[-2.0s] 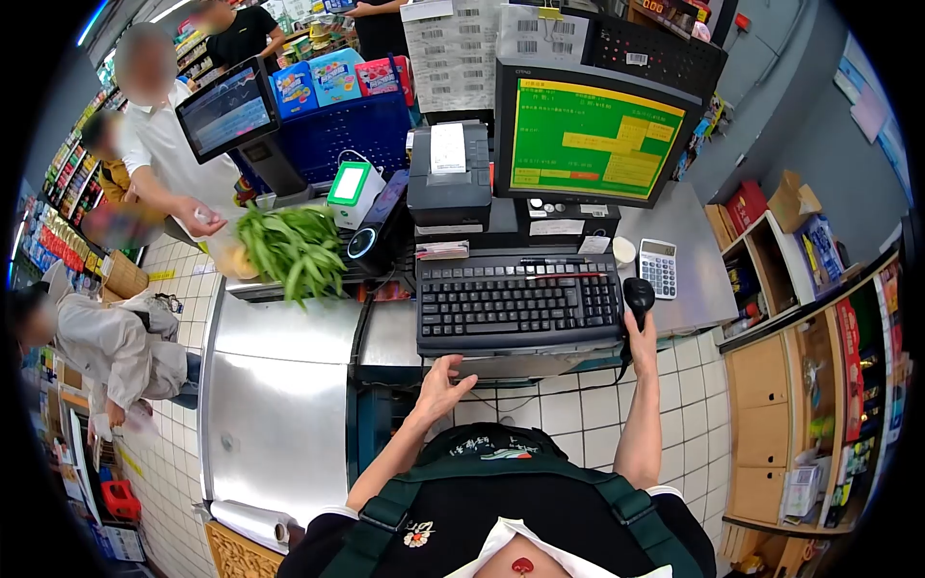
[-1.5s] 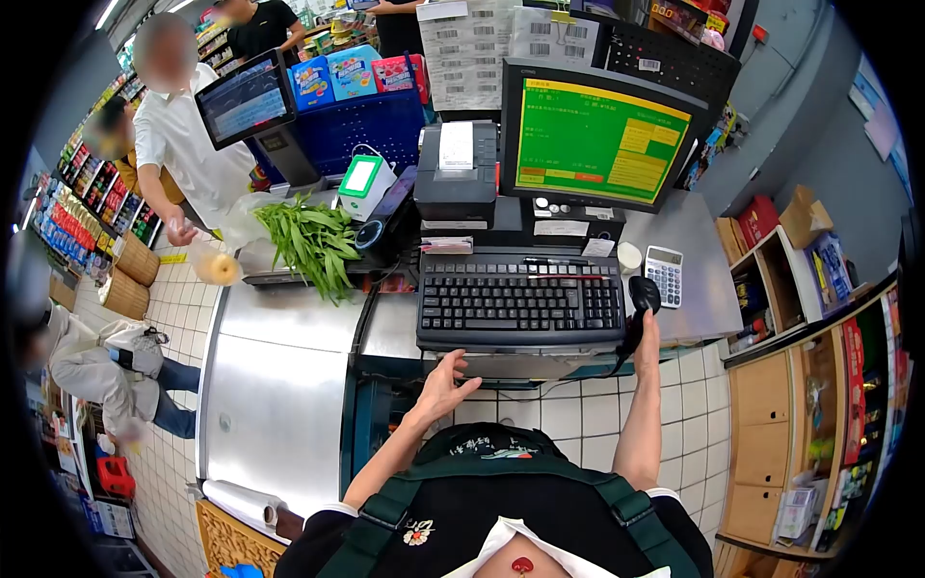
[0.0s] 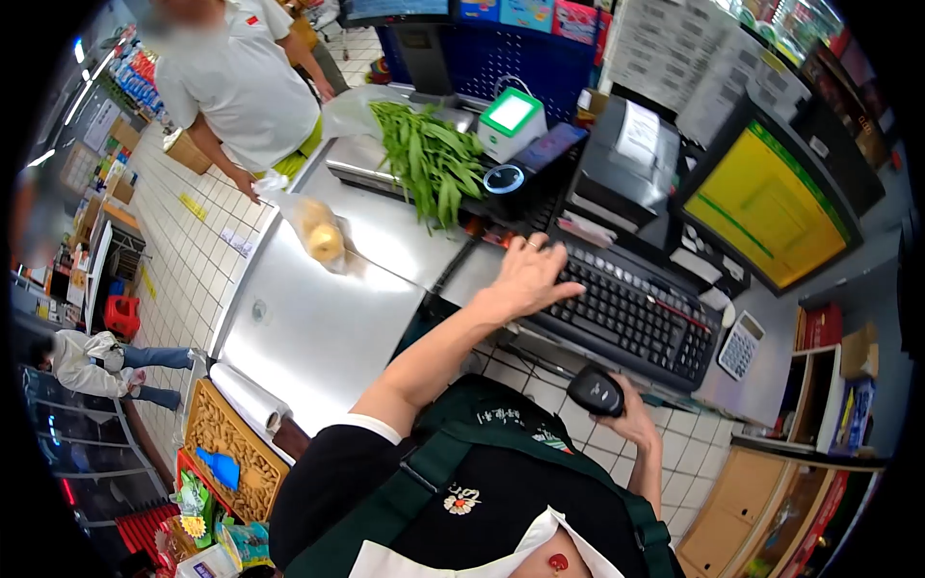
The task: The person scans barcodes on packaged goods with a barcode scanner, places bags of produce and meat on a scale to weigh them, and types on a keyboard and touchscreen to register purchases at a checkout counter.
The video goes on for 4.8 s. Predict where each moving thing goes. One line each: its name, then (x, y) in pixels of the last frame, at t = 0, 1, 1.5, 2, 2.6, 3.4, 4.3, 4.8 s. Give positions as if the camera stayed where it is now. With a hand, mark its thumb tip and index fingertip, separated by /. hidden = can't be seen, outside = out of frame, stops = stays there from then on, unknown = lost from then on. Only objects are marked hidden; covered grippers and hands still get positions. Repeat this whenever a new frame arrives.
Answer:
black handheld barcode scanner: (596, 390) (492, 335) (495, 337) (555, 347) (594, 340) (555, 341) (479, 297) (485, 305)
bag of leafy greens: (422, 156) (422, 156) (423, 151) (404, 138) (240, 356) (287, 349) stops
clear bag of round yellow produce: (319, 234) (319, 234) (319, 234) (319, 234) (319, 234) (319, 234) (403, 137) (387, 125)
left hand: (575, 289)/(557, 262) outside (410, 105)/(362, 120) (368, 109)/(378, 111) (222, 361)/(200, 331) (319, 222)/(269, 207) (367, 91)/(368, 97) (360, 48)/(337, 51)
right hand: (591, 417)/(605, 374) (487, 360)/(500, 333) (480, 361)/(496, 338) (530, 371)/(546, 352) (581, 371)/(590, 362) (546, 368)/(555, 353) (477, 325)/(482, 305) (475, 330)/(488, 313)

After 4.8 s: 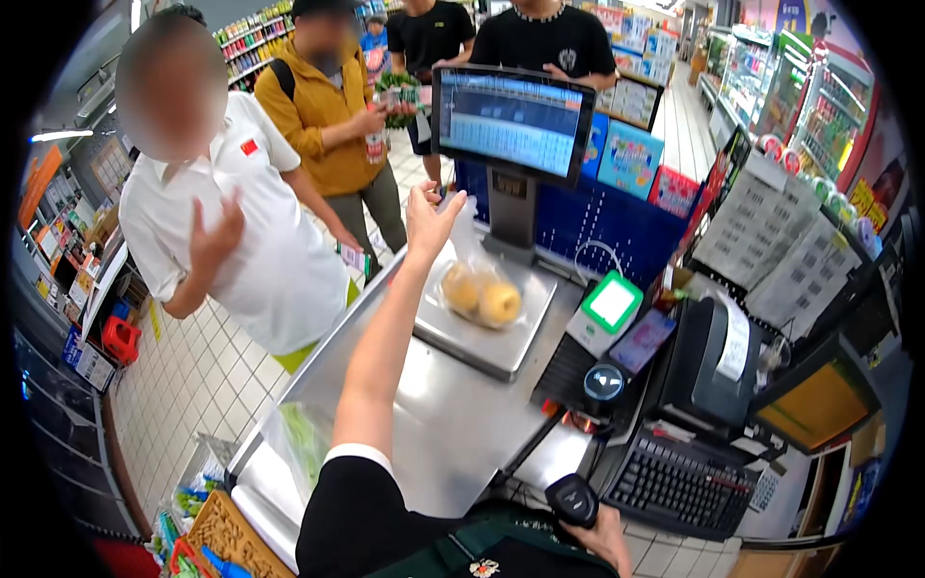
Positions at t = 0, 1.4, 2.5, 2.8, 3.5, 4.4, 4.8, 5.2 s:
black handheld barcode scanner: (572, 500) (682, 543) (749, 520) (750, 518) outside (616, 565) (622, 565) (632, 565)
clear bag of round yellow produce: (480, 295) (416, 337) (359, 465) stops
left hand: (463, 196)/(430, 188) (370, 296)/(380, 298) (599, 491)/(604, 473) (660, 481)/(665, 458) outside/(685, 574) (621, 572)/(631, 551) (627, 572)/(638, 550) (635, 572)/(650, 550)
right hand: (563, 523)/(573, 506) (670, 560)/(686, 544) (733, 529)/(736, 528) (737, 523)/(736, 519) (725, 548)/(729, 534) (719, 527)/(730, 514) (719, 543)/(733, 530) (729, 528)/(740, 516)

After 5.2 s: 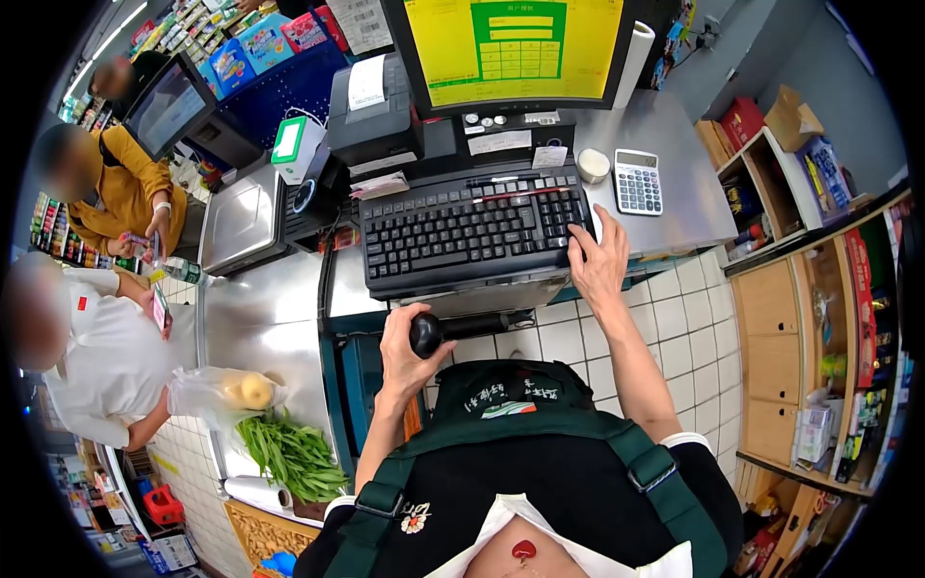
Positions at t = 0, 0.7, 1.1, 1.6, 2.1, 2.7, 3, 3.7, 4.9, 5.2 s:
black handheld barcode scanner: (426, 334) (426, 333) (432, 336) (423, 345) (427, 343) (431, 337) (421, 341) (397, 353) (571, 244) (634, 242)
green and white payment code reader: (295, 147) (295, 147) (295, 147) (295, 147) (295, 147) (295, 147) (295, 147) (295, 147) (207, 250) (212, 263)
left hand: (450, 342)/(426, 307) (454, 343)/(428, 310) (458, 348)/(435, 316) (447, 353)/(423, 321) (451, 351)/(427, 319) (456, 346)/(431, 313) (447, 348)/(421, 317) (420, 365)/(390, 331) (213, 253)/(200, 259) (218, 268)/(210, 275)
right hand: (574, 241)/(576, 221) (561, 268)/(562, 249) (573, 264)/(578, 245) (590, 255)/(594, 238) (589, 264)/(592, 243) (588, 254)/(595, 230) (584, 261)/(591, 238) (488, 321)/(481, 293) (538, 290)/(553, 282) (606, 255)/(611, 255)

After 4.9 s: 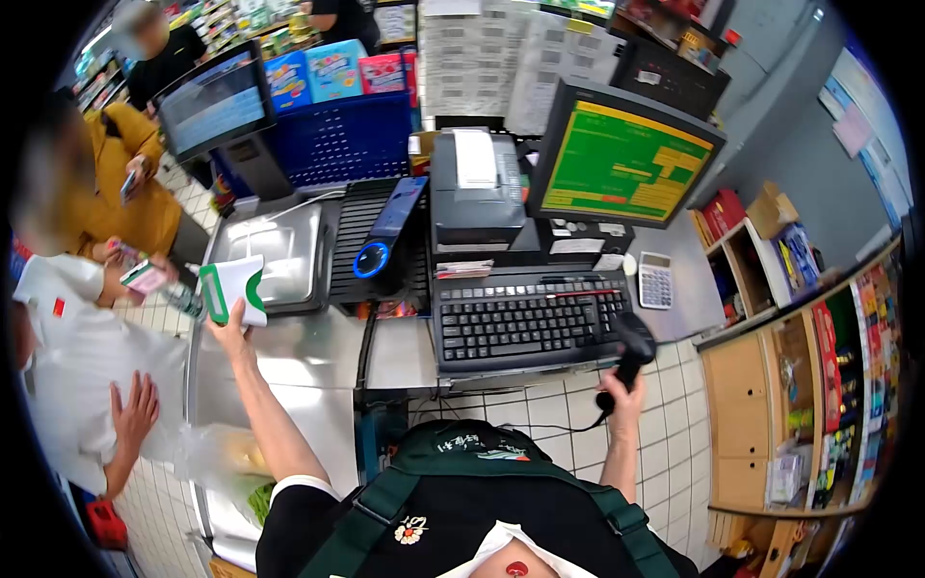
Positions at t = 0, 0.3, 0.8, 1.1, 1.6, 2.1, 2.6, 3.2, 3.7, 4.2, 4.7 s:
black handheld barcode scanner: (634, 341) (668, 337) (665, 332) (665, 332) (669, 323) (660, 308) (654, 302) (647, 300) (665, 297) (578, 417) (556, 391)
green and white payment code reader: (234, 290) (235, 305) (239, 302) (242, 295) (355, 193) (358, 200) stops
left hand: (242, 297)/(218, 297) (242, 313)/(224, 316) (249, 308)/(227, 313) (256, 298)/(234, 302) (373, 212)/(335, 197) (441, 371)/(438, 371) (507, 397)/(496, 381) (529, 403)/(519, 380) (527, 403)/(516, 381) (492, 427)/(476, 434) (470, 335)/(454, 322)
right hand: (607, 377)/(615, 370) (645, 347)/(647, 346) (645, 341)/(642, 344) (645, 342)/(642, 344) (641, 341)/(646, 337) (639, 333)/(645, 325) (634, 329)/(642, 316) (632, 330)/(642, 313) (641, 327)/(649, 316) (602, 431)/(586, 416) (577, 409)/(564, 387)

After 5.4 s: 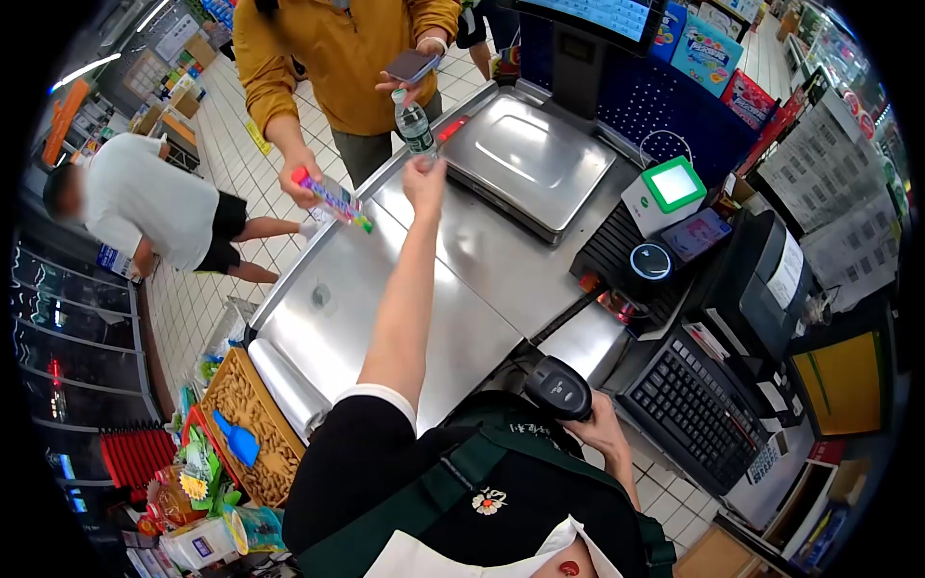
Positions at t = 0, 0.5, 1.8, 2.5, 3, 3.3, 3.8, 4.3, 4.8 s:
black handheld barcode scanner: (558, 387) (547, 362) (396, 300) (360, 264) (319, 266) (304, 244) (445, 323) (762, 472) (765, 471)
water bottle with green label: (413, 126) (414, 129) (440, 215) stops
colorful Mentos candy roll: (335, 202) (335, 202) (335, 202) (230, 277) (204, 275) (200, 276) (230, 270) stops
left hand: (443, 161)/(424, 159) (423, 122)/(394, 115) (363, 312)/(359, 308) (302, 278)/(307, 276) (262, 263)/(272, 260) (261, 267)/(270, 263) (341, 294)/(348, 289) (606, 385)/(585, 395) (629, 443)/(611, 445)
right hand: (560, 420)/(560, 394) (541, 391)/(547, 380) (411, 325)/(410, 301) (368, 297)/(379, 290) (333, 300)/(347, 294) (319, 283)/(323, 277) (454, 359)/(459, 349) (739, 479)/(743, 475) (754, 479)/(756, 467)

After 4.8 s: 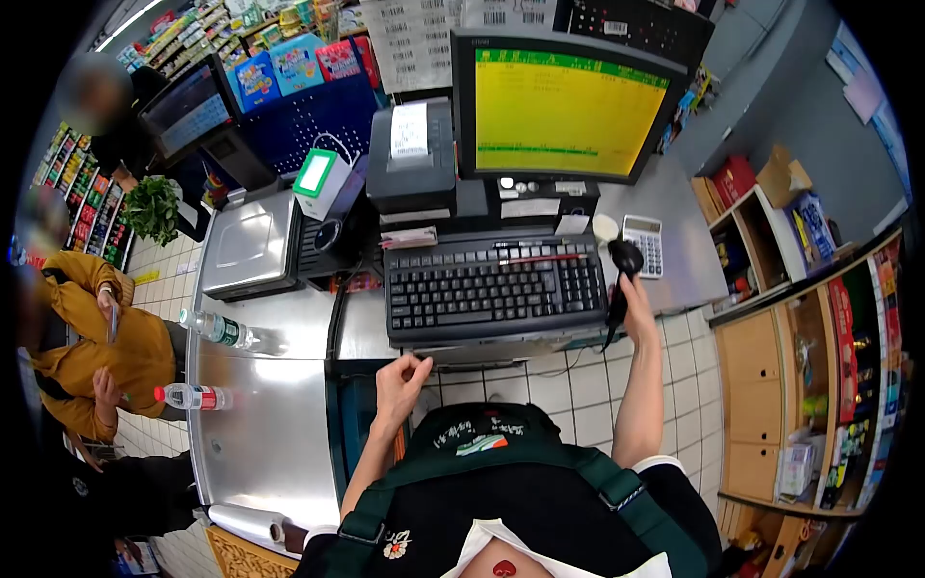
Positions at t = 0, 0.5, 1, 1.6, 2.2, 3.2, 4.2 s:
black handheld barcode scanner: (626, 257) (619, 274) (632, 293) (634, 310) (636, 314) (630, 313) (628, 313)
green and white payment code reader: (321, 181) (321, 181) (321, 181) (308, 182) (238, 242) stops
left hand: (428, 361)/(419, 375) (432, 345)/(428, 359) (324, 268)/(313, 271) (324, 196)/(291, 188) (258, 254)/(221, 259) (390, 336)/(395, 349) (389, 337)/(393, 349)
right hand: (619, 274)/(616, 265) (599, 303)/(611, 285) (629, 297)/(622, 298) (608, 302)/(615, 302) (618, 312)/(623, 313) (610, 310)/(615, 313) (611, 308)/(612, 313)

